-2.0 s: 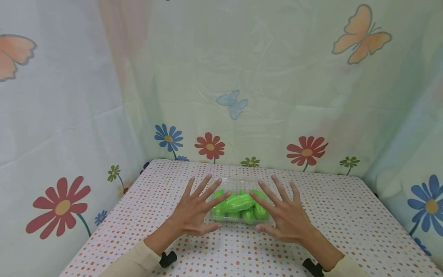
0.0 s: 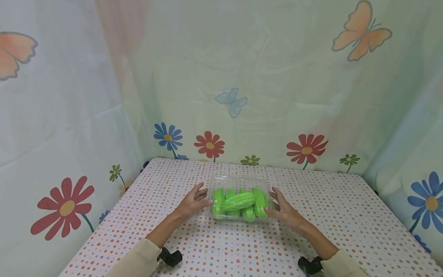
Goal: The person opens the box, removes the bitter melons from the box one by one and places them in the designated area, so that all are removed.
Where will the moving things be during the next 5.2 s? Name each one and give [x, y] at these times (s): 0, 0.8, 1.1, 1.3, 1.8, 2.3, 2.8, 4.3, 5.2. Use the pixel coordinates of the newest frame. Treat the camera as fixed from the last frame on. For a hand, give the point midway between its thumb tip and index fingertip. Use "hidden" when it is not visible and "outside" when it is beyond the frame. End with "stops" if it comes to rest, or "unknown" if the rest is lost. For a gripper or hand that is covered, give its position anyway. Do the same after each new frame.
left hand: [217, 191] [219, 195] [220, 198] [220, 199] [221, 203] [221, 207] [220, 211] [207, 191] [218, 182]
right hand: [277, 197] [276, 200] [276, 201] [275, 202] [274, 204] [276, 210] [276, 214] [280, 192] [277, 168]

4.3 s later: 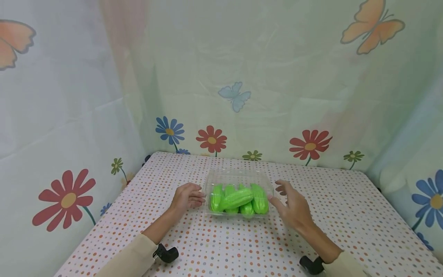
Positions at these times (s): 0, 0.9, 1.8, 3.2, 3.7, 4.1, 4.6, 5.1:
left hand: [209, 187] [220, 178] [219, 184] stops
right hand: [282, 188] [280, 165] [280, 157] [277, 172] [275, 174] [276, 176] [277, 175] [277, 172]

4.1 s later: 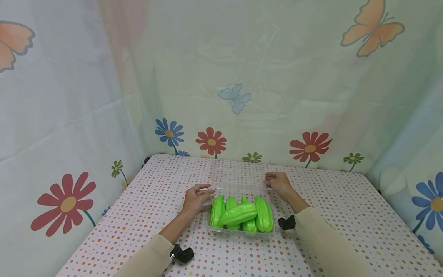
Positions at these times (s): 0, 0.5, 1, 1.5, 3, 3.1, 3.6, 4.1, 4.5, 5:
green bitter melon: [239, 214] [239, 214] [239, 214] [239, 214] [239, 214] [239, 214] [232, 215] [231, 214] [230, 214] [227, 206]
right hand: [276, 178] [277, 177] [278, 174] [273, 172] [243, 196] [241, 201] [238, 213] [237, 216] [235, 215] [234, 205]

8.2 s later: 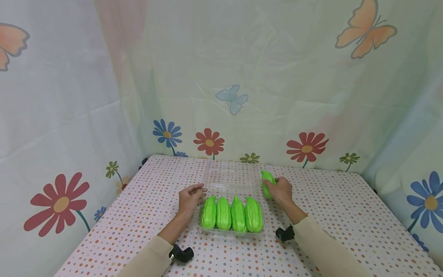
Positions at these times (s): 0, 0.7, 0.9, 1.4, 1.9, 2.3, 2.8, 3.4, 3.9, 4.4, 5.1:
green bitter melon: [254, 215] [254, 215] [254, 215] [254, 215] [254, 215] [254, 215] [254, 215] [254, 215] [251, 222] [250, 219] [241, 208]
right hand: [280, 181] [278, 187] [279, 187] [280, 179] [276, 178] [270, 179] [262, 189] [257, 197] [256, 206] [255, 201] [249, 202]

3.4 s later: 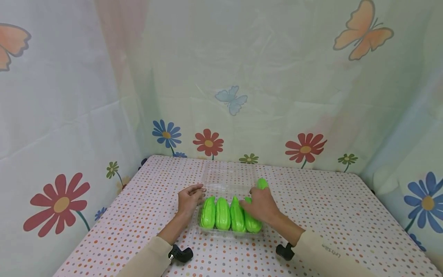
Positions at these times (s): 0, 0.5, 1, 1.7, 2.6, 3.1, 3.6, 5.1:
green bitter melon: [252, 220] [252, 220] [250, 218] [240, 207] [239, 205] [243, 198] [244, 195] [269, 179]
right hand: [256, 197] [255, 206] [254, 201] [248, 202] [244, 200] [248, 194] [250, 190] [277, 174]

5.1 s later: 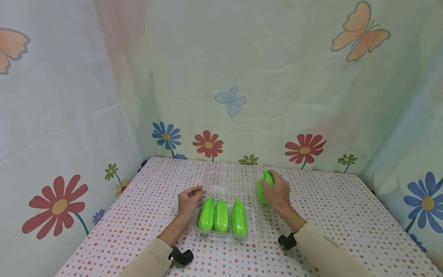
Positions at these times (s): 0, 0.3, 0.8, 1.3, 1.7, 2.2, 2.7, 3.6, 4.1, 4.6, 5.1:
green bitter melon: [269, 180] [272, 180] [274, 183] [275, 188] [275, 188] [274, 190] [274, 191] [272, 189] [272, 189] [272, 189] hidden
right hand: [277, 175] [281, 174] [283, 175] [283, 177] [282, 178] [282, 179] [283, 179] [285, 173] [281, 171] [271, 173] [262, 178]

